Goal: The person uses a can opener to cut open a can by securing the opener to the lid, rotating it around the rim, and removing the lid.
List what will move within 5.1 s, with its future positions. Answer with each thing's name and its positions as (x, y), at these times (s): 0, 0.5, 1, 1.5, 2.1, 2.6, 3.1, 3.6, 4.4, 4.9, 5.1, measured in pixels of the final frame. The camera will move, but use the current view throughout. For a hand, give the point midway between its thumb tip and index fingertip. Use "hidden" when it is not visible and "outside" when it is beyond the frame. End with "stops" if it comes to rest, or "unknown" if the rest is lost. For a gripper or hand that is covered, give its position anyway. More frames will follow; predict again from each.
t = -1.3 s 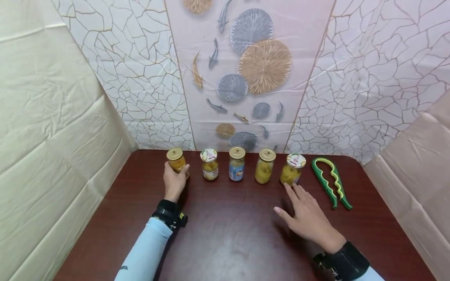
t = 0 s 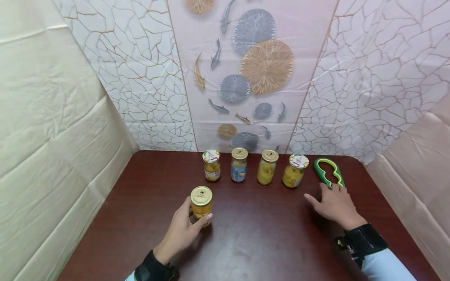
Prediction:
glass jar of orange fruit with green label: (202, 209) (204, 210) (202, 212) (202, 212) (211, 209) (224, 205) (236, 203) (238, 205) (240, 211) (244, 218) (244, 221)
gold metal jar lid: (201, 195) (203, 197) (201, 198) (201, 199) (210, 195) (224, 192) (237, 187) (242, 189) (244, 194) (248, 200) (249, 200)
green and yellow jar opener: (331, 179) (331, 178) (332, 178) (331, 177) (333, 158) (273, 176) (248, 183) (243, 189) (242, 194) (245, 200) (245, 202)
left hand: (212, 203) (214, 204) (213, 205) (213, 206) (220, 201) (234, 198) (246, 196) (249, 197) (251, 203) (253, 210) (253, 211)
right hand: (316, 190) (331, 189) (336, 191) (339, 189) (340, 179) (290, 197) (266, 200) (262, 206) (264, 196) (269, 198) (269, 199)

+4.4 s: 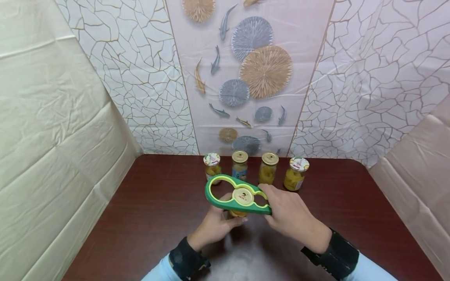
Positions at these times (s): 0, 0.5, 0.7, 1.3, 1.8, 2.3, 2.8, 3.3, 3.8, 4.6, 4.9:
glass jar of orange fruit with green label: (239, 213) (243, 221) (243, 223) (242, 222) (230, 216) (215, 210) (188, 195) (179, 179) (180, 168) stops
gold metal jar lid: (243, 197) (246, 202) (248, 203) (248, 199) (265, 188) (265, 193) (268, 195) (267, 196) (265, 197) (271, 197) (274, 199)
green and yellow jar opener: (240, 196) (242, 202) (243, 203) (244, 200) (261, 188) (262, 192) (264, 193) (262, 194) (261, 195) (268, 195) (270, 198)
left hand: (250, 205) (252, 213) (253, 213) (252, 213) (240, 212) (225, 207) (198, 190) (188, 175) (189, 164) (185, 170) (192, 187)
right hand: (263, 198) (268, 200) (268, 202) (269, 197) (285, 192) (285, 195) (288, 197) (286, 197) (284, 198) (292, 199) (294, 201)

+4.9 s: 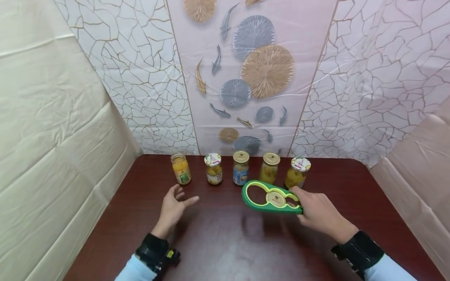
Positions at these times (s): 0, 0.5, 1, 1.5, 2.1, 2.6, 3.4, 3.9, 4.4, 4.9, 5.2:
gold metal jar lid: (276, 199) (270, 202) (261, 204) (254, 208) (254, 206) (238, 203) (212, 201) (193, 205) (186, 204) (180, 195) (180, 196)
green and yellow jar opener: (272, 198) (266, 201) (257, 204) (250, 207) (249, 206) (267, 189) (281, 184) (287, 184) (286, 186) (287, 185) (289, 183)
left hand: (193, 188) (217, 198) (244, 201) (260, 204) (257, 206) (243, 200) (220, 199) (200, 205) (193, 204) (187, 197) (187, 196)
right hand: (296, 202) (289, 204) (279, 206) (271, 208) (272, 205) (288, 194) (299, 192) (304, 192) stops

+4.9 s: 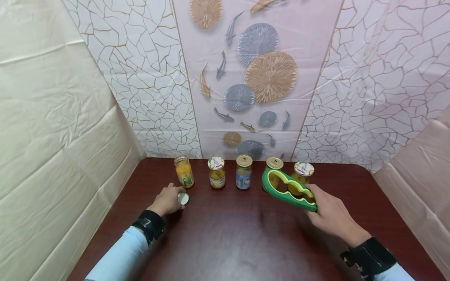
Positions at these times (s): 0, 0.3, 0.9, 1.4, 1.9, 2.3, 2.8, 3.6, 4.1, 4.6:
green and yellow jar opener: (290, 189) (292, 188) (292, 188) (287, 187) (284, 184) (284, 184) (286, 184) (284, 186) (283, 187) (267, 192)
short glass jar of yellow fruit with pale label: (217, 177) (217, 177) (217, 177) (217, 177) (217, 177) (217, 177) (217, 177) (218, 175) (224, 187) (244, 206)
white patterned jar lid: (216, 163) (216, 163) (216, 163) (216, 163) (216, 163) (216, 163) (216, 163) (217, 163) (224, 174) (249, 194)
left hand: (190, 200) (190, 199) (191, 198) (191, 197) (203, 200) (211, 208) (216, 198) (225, 171) (233, 179) (255, 201)
right hand: (307, 196) (309, 195) (309, 196) (304, 195) (300, 191) (300, 190) (303, 191) (302, 192) (300, 193) (286, 195)

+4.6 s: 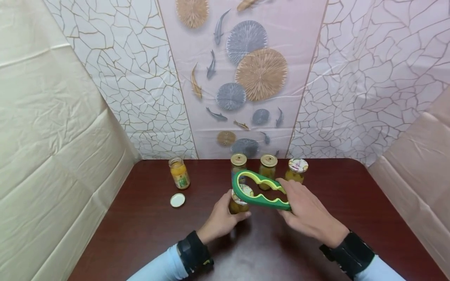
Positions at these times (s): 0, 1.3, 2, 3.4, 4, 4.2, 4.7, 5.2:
green and yellow jar opener: (262, 190) (253, 193) (252, 198) (260, 195) (272, 187) (271, 190) (272, 191) (273, 193)
short glass jar of yellow fruit with pale label: (239, 205) (249, 209) (247, 212) (247, 215) (238, 209) (231, 204) (217, 192) (212, 176)
white patterned jar lid: (243, 193) (256, 193) (255, 199) (264, 196) (276, 188) (274, 191) (275, 192) (276, 195)
left hand: (250, 199) (263, 199) (261, 203) (258, 212) (247, 207) (242, 204) (226, 189) (220, 174)
right hand: (280, 192) (273, 194) (267, 204) (285, 199) (295, 195) (294, 197) (295, 198) (295, 201)

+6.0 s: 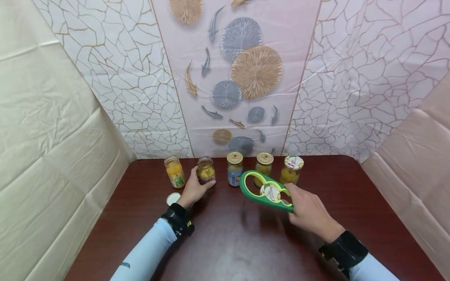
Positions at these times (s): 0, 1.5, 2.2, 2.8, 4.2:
green and yellow jar opener: (268, 191) (247, 201) (244, 202) (250, 196) (269, 178)
white patterned jar lid: (271, 192) (250, 203) (249, 203) (253, 198) (209, 206)
left hand: (211, 172) (249, 203) (251, 199) (257, 191) (220, 205)
right hand: (288, 198) (269, 203) (262, 201) (273, 193) (289, 182)

